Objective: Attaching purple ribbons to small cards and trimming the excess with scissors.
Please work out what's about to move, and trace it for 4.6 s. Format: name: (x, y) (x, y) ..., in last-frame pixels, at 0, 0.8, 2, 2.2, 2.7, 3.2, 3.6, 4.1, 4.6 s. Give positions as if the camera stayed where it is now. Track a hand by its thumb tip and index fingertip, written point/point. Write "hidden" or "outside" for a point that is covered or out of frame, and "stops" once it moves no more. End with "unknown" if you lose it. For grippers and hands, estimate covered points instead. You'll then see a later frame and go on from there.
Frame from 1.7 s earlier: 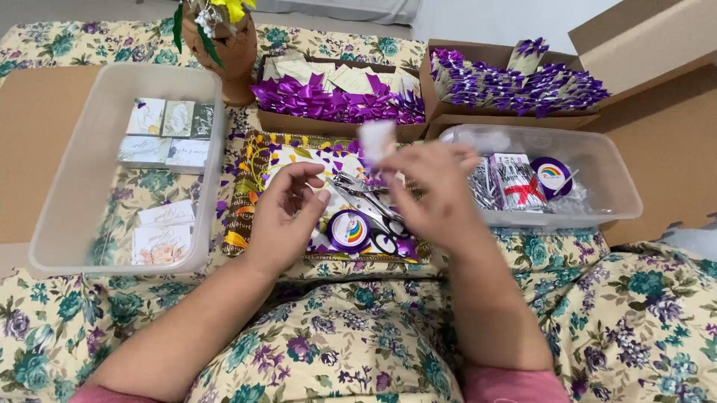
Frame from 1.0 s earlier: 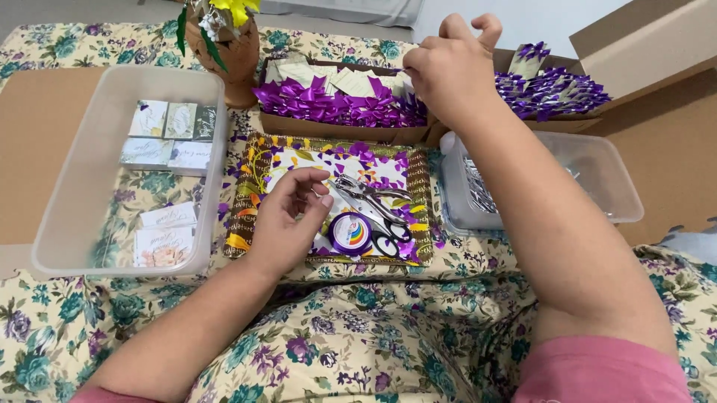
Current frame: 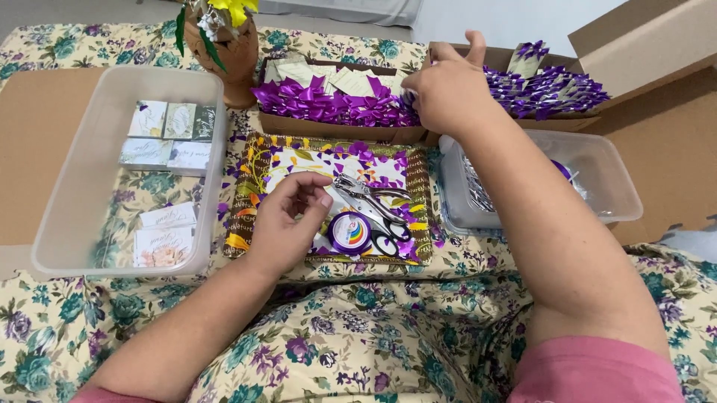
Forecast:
purple ribbon spool: (350, 233) (345, 230) (331, 227) (317, 212) hidden hidden hidden hidden hidden
left hand: (326, 204)/(329, 184) (316, 188)/(325, 171) (342, 227)/(349, 216) (322, 217)/(340, 181) (356, 237)/(365, 236) (355, 244)/(355, 245) (351, 234)/(358, 238) (359, 253)/(358, 248) (347, 225)/(359, 199)
right hand: (424, 98)/(410, 86) (342, 255)/(345, 210) (411, 213)/(403, 219) (422, 208)/(413, 216) (383, 227)/(375, 231) (389, 222)/(381, 230) (375, 221)/(368, 209) (362, 235)/(362, 222) (394, 208)/(397, 203)

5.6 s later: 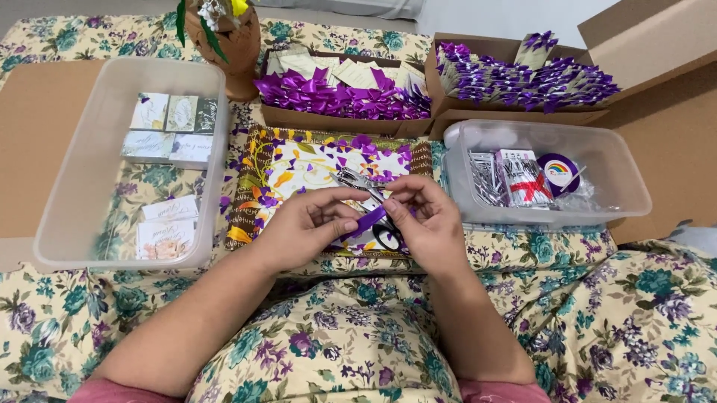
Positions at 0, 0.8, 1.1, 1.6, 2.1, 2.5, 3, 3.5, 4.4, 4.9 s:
black-handled scissors: (380, 224) (378, 218) (378, 218) (383, 213) (397, 232) (387, 241) (388, 239) (392, 236) (355, 207) (355, 207)
short purple ribbon strip: hidden hidden hidden hidden hidden hidden hidden (356, 181) (360, 190) (340, 216)
left hand: (354, 227)/(364, 195) (329, 194)/(336, 180) (332, 200)/(339, 181) (331, 198)/(337, 178) (331, 205)/(339, 180) (342, 225)/(358, 204) (342, 229)/(357, 207) (343, 224)/(355, 201) (345, 223)/(362, 192) (334, 194)/(331, 170)
right hand: (385, 201)/(387, 187) (395, 234)/(392, 203) (398, 232)/(391, 204) (401, 232)/(399, 204) (419, 265)/(402, 223) (401, 271)/(384, 230) (404, 268)/(381, 232) (411, 259)/(387, 226) (365, 214)/(384, 201) (353, 235)/(361, 213)

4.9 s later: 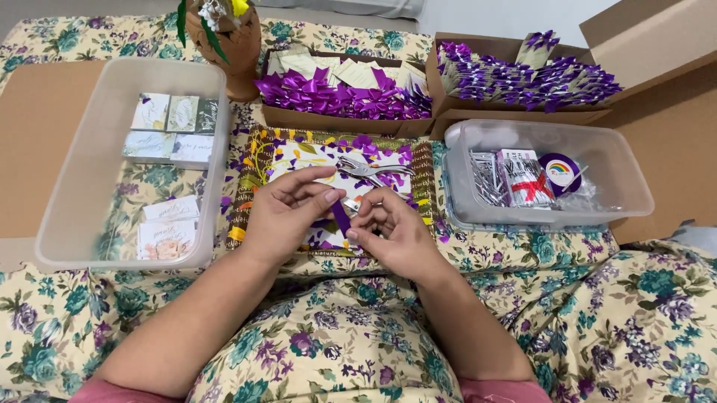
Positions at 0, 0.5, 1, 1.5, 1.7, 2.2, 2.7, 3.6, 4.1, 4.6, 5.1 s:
short purple ribbon strip: (341, 216) (343, 220) (346, 215) (348, 218) (346, 221) (347, 220) (347, 222) (354, 225) (356, 226) (358, 219) (360, 221)
left hand: (334, 194)/(332, 171) (350, 228)/(354, 186) (349, 229)/(355, 187) (349, 230)/(357, 219) (350, 234)/(356, 221) (351, 234)/(355, 220) (351, 233)/(355, 219) (347, 228)/(345, 222) (350, 227)/(348, 219) (351, 233)/(352, 224) (350, 229)/(352, 212)
right hand: (353, 235)/(361, 213) (360, 240)/(365, 210) (366, 224)/(379, 200) (368, 222)/(375, 202) (369, 222)/(377, 200) (371, 222)/(375, 199) (371, 221)/(377, 202) (363, 232)/(362, 223) (363, 226)/(364, 217) (369, 220)/(369, 205) (371, 222)/(373, 206)

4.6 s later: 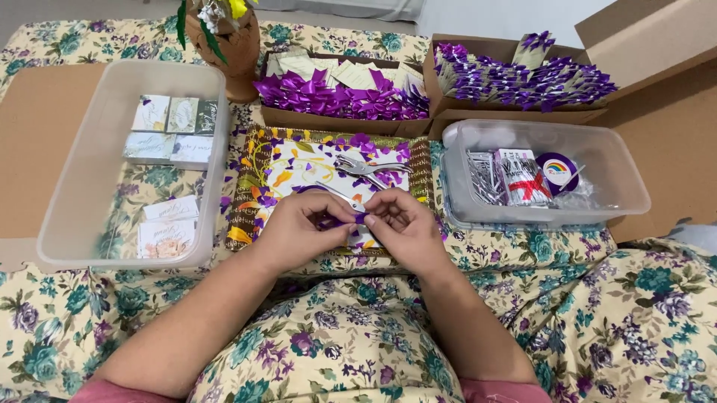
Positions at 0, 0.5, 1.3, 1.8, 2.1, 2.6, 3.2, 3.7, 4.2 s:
black-handled scissors: (357, 206) (357, 206) (357, 206) (357, 206) (357, 206) (357, 206) (367, 216) (386, 208) (381, 222)
short purple ribbon strip: (357, 219) (359, 222) (357, 224) (354, 229) (354, 229) (346, 220) (339, 214) (339, 212) (335, 210)
left hand: (350, 234)/(351, 224) (349, 229)/(351, 213) (349, 231)/(354, 225) (346, 231)/(346, 226) (346, 232)/(344, 223) (349, 229)/(353, 217) (347, 223)/(350, 219) (345, 219)/(347, 214) (338, 220)/(344, 211)
right hand: (368, 221)/(368, 206) (370, 222)/(372, 207) (371, 225)/(368, 216) (366, 231)/(362, 224) (365, 230)/(363, 222) (365, 224)/(365, 210) (389, 234)/(381, 208) (406, 229)/(395, 201) (389, 269)/(385, 217)

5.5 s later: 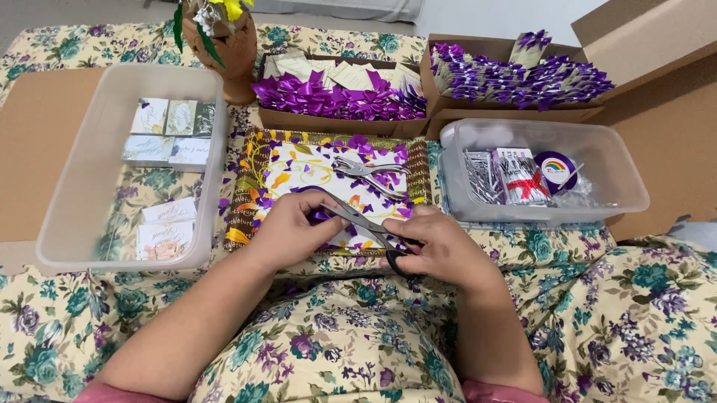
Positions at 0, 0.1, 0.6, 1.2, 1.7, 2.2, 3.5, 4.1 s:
black-handled scissors: (375, 229) (375, 229) (372, 229) (381, 199) (365, 215) stops
short purple ribbon strip: (334, 216) (334, 216) (333, 216) (348, 211) (349, 210) (349, 214) (347, 223) (351, 224)
left hand: (339, 225)/(344, 218) (340, 226)/(345, 218) (341, 226)/(345, 217) (337, 216)/(351, 203) (339, 218)/(347, 201) (342, 221)/(349, 203) (350, 230)/(355, 219) (347, 226)/(350, 220)
right hand: (399, 262)/(381, 223) (399, 263)/(379, 222) (393, 263)/(379, 222) (393, 235)/(392, 215) (384, 222)/(379, 219) (365, 221)/(361, 209) (364, 227)/(371, 207) (365, 223)/(358, 216)

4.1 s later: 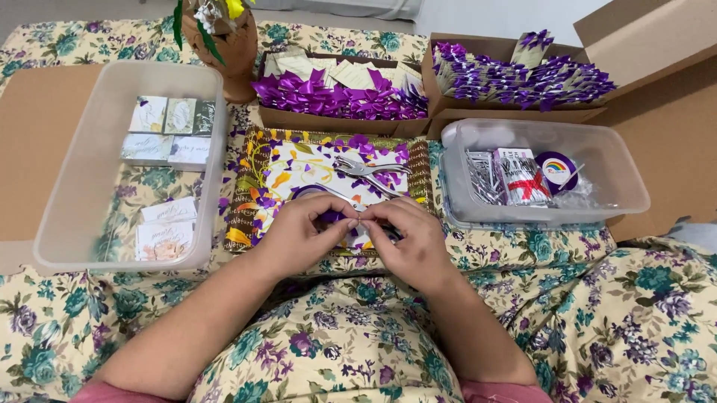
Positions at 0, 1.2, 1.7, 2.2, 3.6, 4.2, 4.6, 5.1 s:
black-handled scissors: (360, 206) (382, 206) (373, 221) (373, 223) (371, 217) stops
short purple ribbon strip: (353, 223) (338, 209) (335, 210) (334, 209) (371, 224) (370, 234) (369, 241) (371, 234)
left hand: (349, 225)/(352, 218) (342, 213)/(346, 213) (340, 218)/(347, 213) (339, 214)/(343, 214) (351, 233)/(354, 233) (350, 240)/(355, 236) (351, 251)/(356, 248) (349, 239)/(352, 229)
right hand: (367, 221)/(360, 214) (400, 238)/(391, 202) (385, 263)/(374, 217) (391, 251)/(374, 214) (392, 213)/(391, 211) (390, 226)/(368, 233) (381, 235)/(375, 232) (381, 244)/(378, 237)

